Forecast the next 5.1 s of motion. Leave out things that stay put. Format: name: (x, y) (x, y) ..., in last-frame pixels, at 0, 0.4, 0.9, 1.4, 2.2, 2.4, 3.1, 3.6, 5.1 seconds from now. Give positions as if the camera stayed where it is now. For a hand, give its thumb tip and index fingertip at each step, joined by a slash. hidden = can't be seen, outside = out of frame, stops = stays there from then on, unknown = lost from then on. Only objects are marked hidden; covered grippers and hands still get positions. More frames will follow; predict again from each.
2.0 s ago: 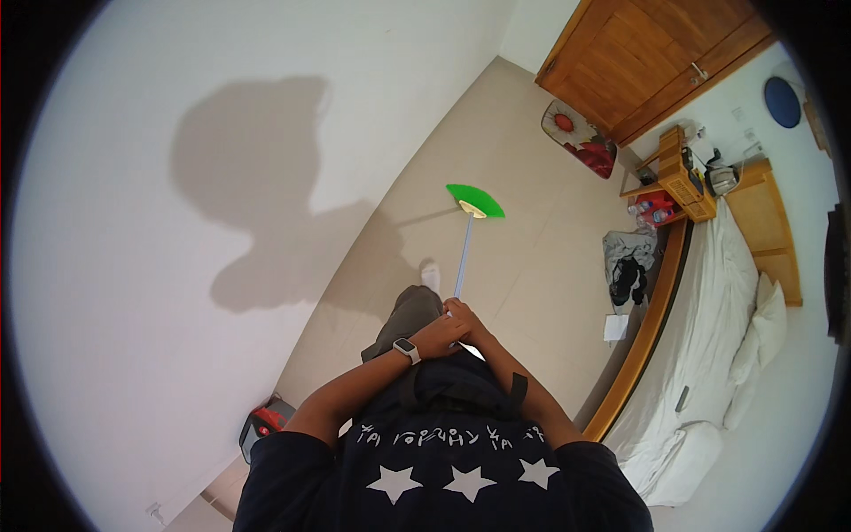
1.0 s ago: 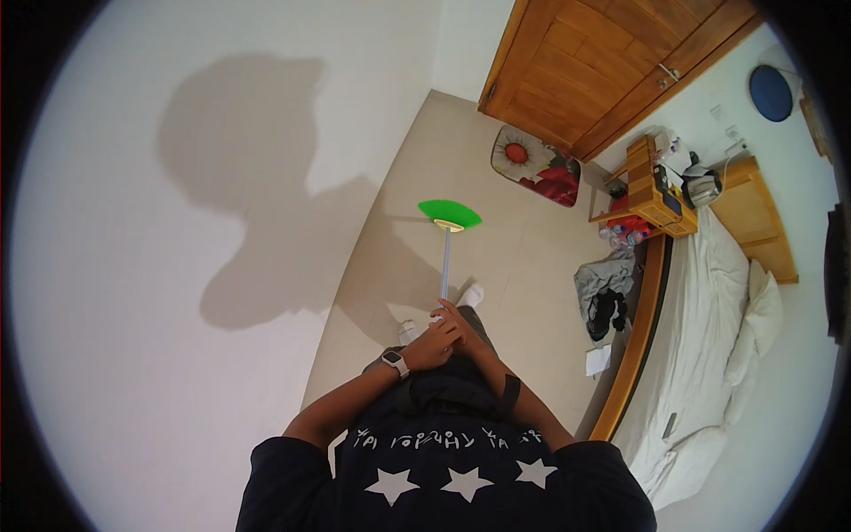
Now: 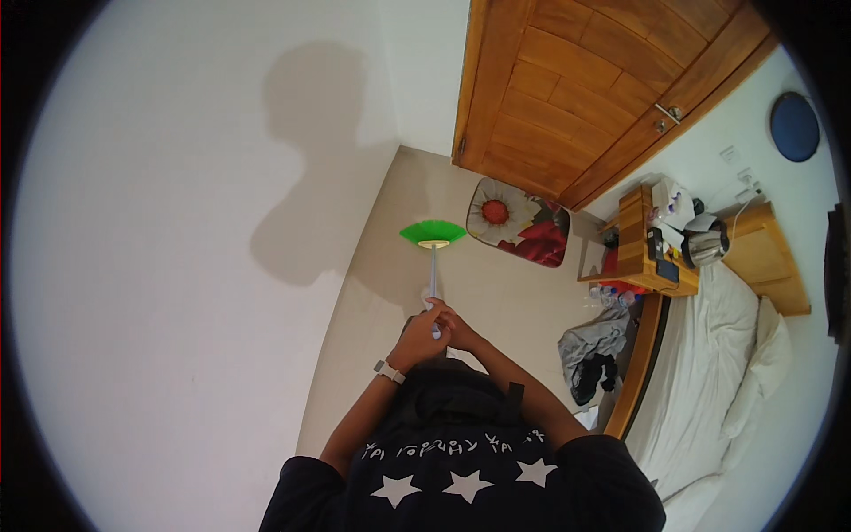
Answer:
green broom with light blue handle: (433, 259) (435, 203) (444, 174) (424, 148) (444, 180) (460, 176) (475, 183) (532, 196) (516, 218)
left hand: (447, 329)/(453, 316) (449, 220)/(446, 221) (474, 191)/(469, 198) (401, 142)/(402, 159) (456, 163)/(451, 178) (512, 174)/(502, 184) (546, 214)/(534, 220) (559, 256)/(546, 258) (527, 254)/(516, 261)
right hand: (431, 327)/(422, 305) (455, 270)/(460, 246) (445, 256)/(445, 240) (451, 249)/(452, 239) (440, 239)/(434, 209) (448, 238)/(439, 214) (468, 231)/(464, 218) (517, 247)/(520, 232) (501, 258)/(505, 249)

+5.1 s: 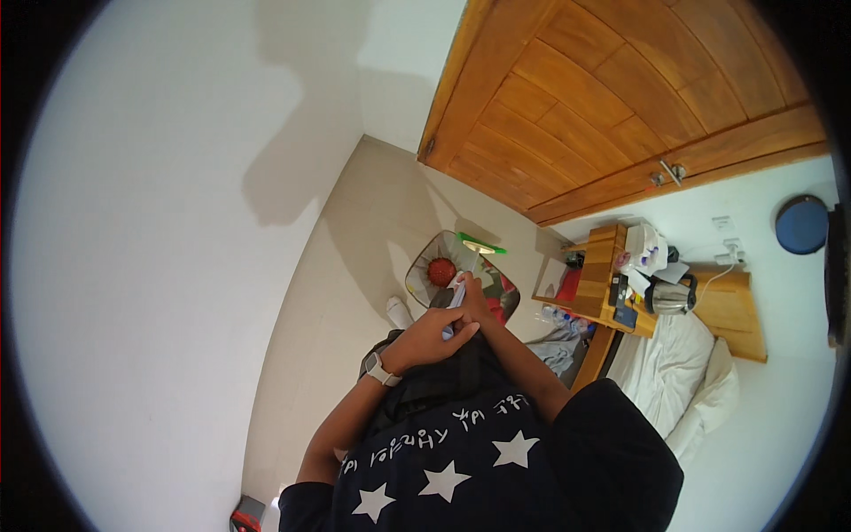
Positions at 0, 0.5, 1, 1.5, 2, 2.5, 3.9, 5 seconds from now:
green broom with light blue handle: (475, 261) (442, 237) (534, 239) (542, 247) (467, 210) (530, 228) (377, 227) (362, 220)
left hand: (478, 329)/(465, 332) (493, 335)/(479, 333) (527, 306)/(511, 303) (556, 292)/(538, 297) (547, 268)/(528, 277) (592, 276)/(566, 282) (464, 344)/(445, 337) (434, 345)/(416, 343)
right hand: (454, 288)/(459, 279) (442, 274)/(443, 269) (505, 262)/(514, 258) (515, 275)/(523, 268) (464, 248)/(464, 242) (506, 243)/(505, 244) (396, 279)/(397, 255) (378, 274)/(382, 249)

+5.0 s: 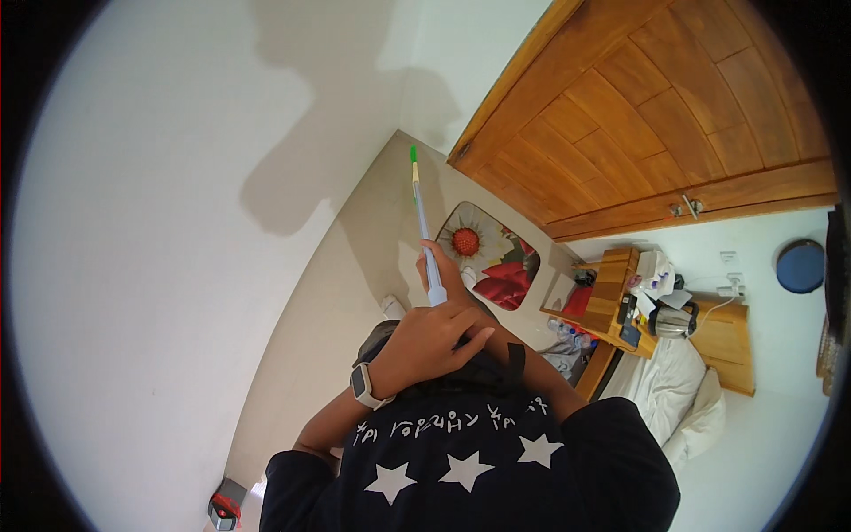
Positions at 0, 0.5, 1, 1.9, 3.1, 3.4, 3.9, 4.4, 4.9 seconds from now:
green broom with light blue handle: (420, 209) (443, 175) (399, 184) (389, 192) (396, 199) (383, 204) (370, 226) (351, 264) (302, 359)
left hand: (488, 334)/(470, 332) (494, 270)/(476, 262) (456, 208)/(444, 222) (448, 265)/(428, 276) (468, 200)/(461, 203) (458, 195)/(451, 202) (453, 209)/(448, 211) (437, 237)/(430, 240) (416, 343)/(402, 344)
right hand: (418, 265)/(425, 242) (445, 226)/(448, 203) (410, 222)/(408, 214) (410, 242)/(413, 220) (456, 158)/(458, 160) (441, 150)/(443, 159) (439, 151)/(441, 170) (416, 183)/(428, 202) (391, 330)/(401, 336)

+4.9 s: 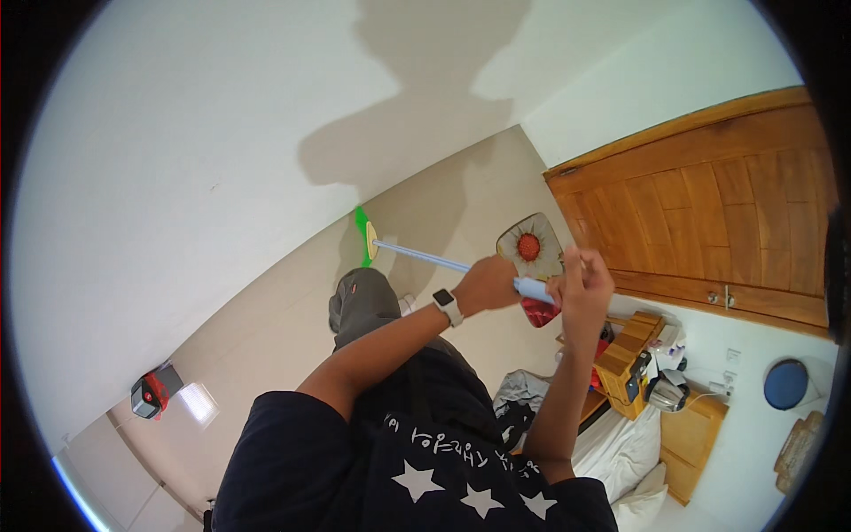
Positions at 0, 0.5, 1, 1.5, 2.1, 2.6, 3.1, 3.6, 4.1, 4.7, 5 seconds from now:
green broom with light blue handle: (411, 253) (461, 231) (329, 279) (246, 346) (342, 295) (271, 313) (226, 367) (209, 412) (203, 381) (156, 430) (183, 422)
left hand: (522, 290)/(506, 287) (524, 306)/(509, 303) (407, 312)/(400, 311) (353, 391)/(337, 391) (393, 357)/(383, 350) (353, 351)/(341, 351) (299, 405)/(291, 400) (277, 452)/(270, 446) (262, 407)/(257, 403) (211, 472)/(206, 464) (224, 466)/(225, 457)
right hand: (572, 249)/(568, 261) (522, 301)/(525, 305) (374, 288)/(381, 298) (314, 409)/(324, 414) (337, 368)/(346, 388) (315, 351)/(318, 373) (262, 418)/(267, 432) (215, 481)/(227, 495) (207, 415)/(216, 430) (163, 486)/(172, 496) (182, 469)/(190, 478)

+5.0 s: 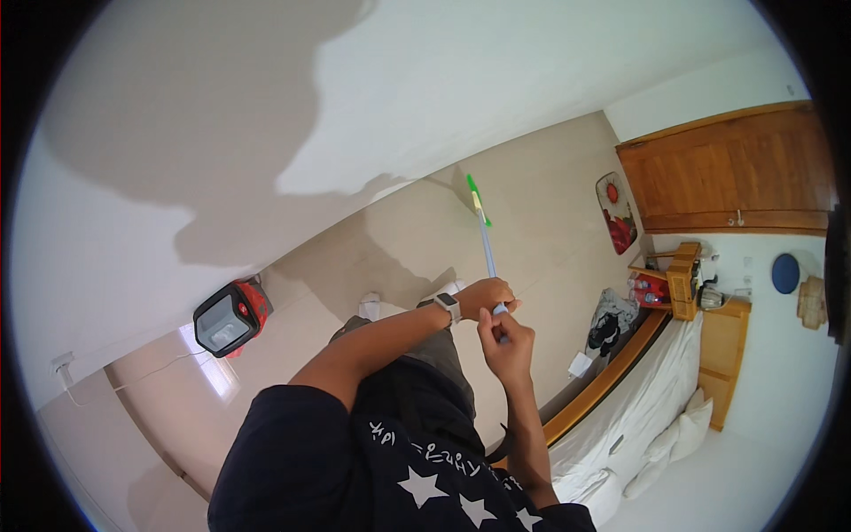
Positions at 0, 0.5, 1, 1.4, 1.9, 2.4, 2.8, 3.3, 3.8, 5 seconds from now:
green broom with light blue handle: (485, 239) (432, 263) (378, 305) (430, 379) (350, 330) (354, 385) (335, 338) (453, 418) (410, 392) (295, 354)
left hand: (521, 307)/(500, 307) (480, 313)/(477, 307) (453, 343)/(436, 340) (453, 400)/(446, 393) (398, 364)/(390, 361) (390, 408)/(387, 402) (378, 377)/(369, 372) (457, 439)/(444, 429) (420, 412)/(425, 408) (344, 382)/(343, 375)
right hand: (484, 313)/(492, 329) (491, 285)/(488, 309) (484, 412)/(491, 429) (416, 445)/(428, 451) (396, 443)/(406, 446) (352, 455)/(358, 464) (359, 448)/(363, 461) (421, 484)/(426, 491) (412, 467)/(417, 474) (298, 455)/(303, 458)

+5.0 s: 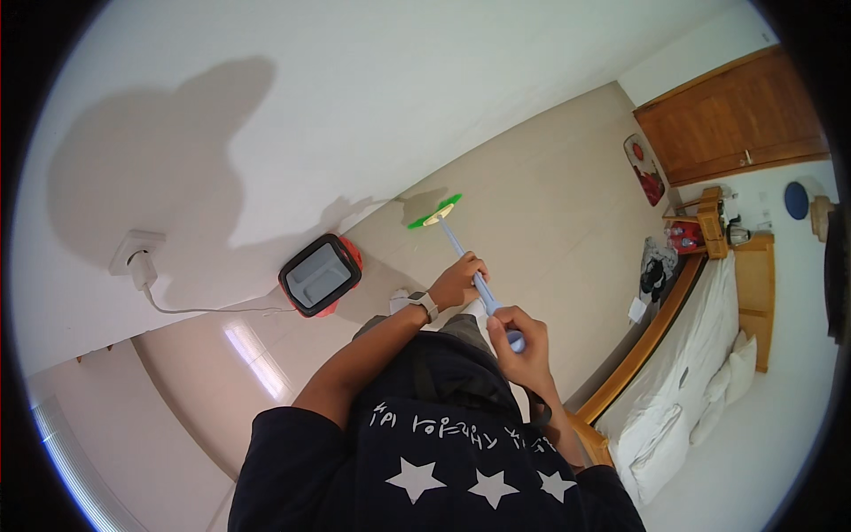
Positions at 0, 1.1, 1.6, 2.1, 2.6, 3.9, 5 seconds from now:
green broom with light blue handle: (455, 242) (506, 256) (509, 246) (587, 305) (579, 243) (604, 186) (648, 194)
left hand: (482, 287)/(483, 279) (524, 298)/(520, 293) (521, 293)/(524, 289) (572, 334)/(567, 328) (582, 286)/(572, 283) (596, 220)/(588, 224) (636, 229)/(628, 228)
right hand: (490, 321)/(492, 329) (556, 324)/(558, 334) (569, 322)/(569, 327) (599, 330)/(604, 339) (638, 316)/(636, 330) (618, 211)/(624, 215) (671, 215)/(670, 217)

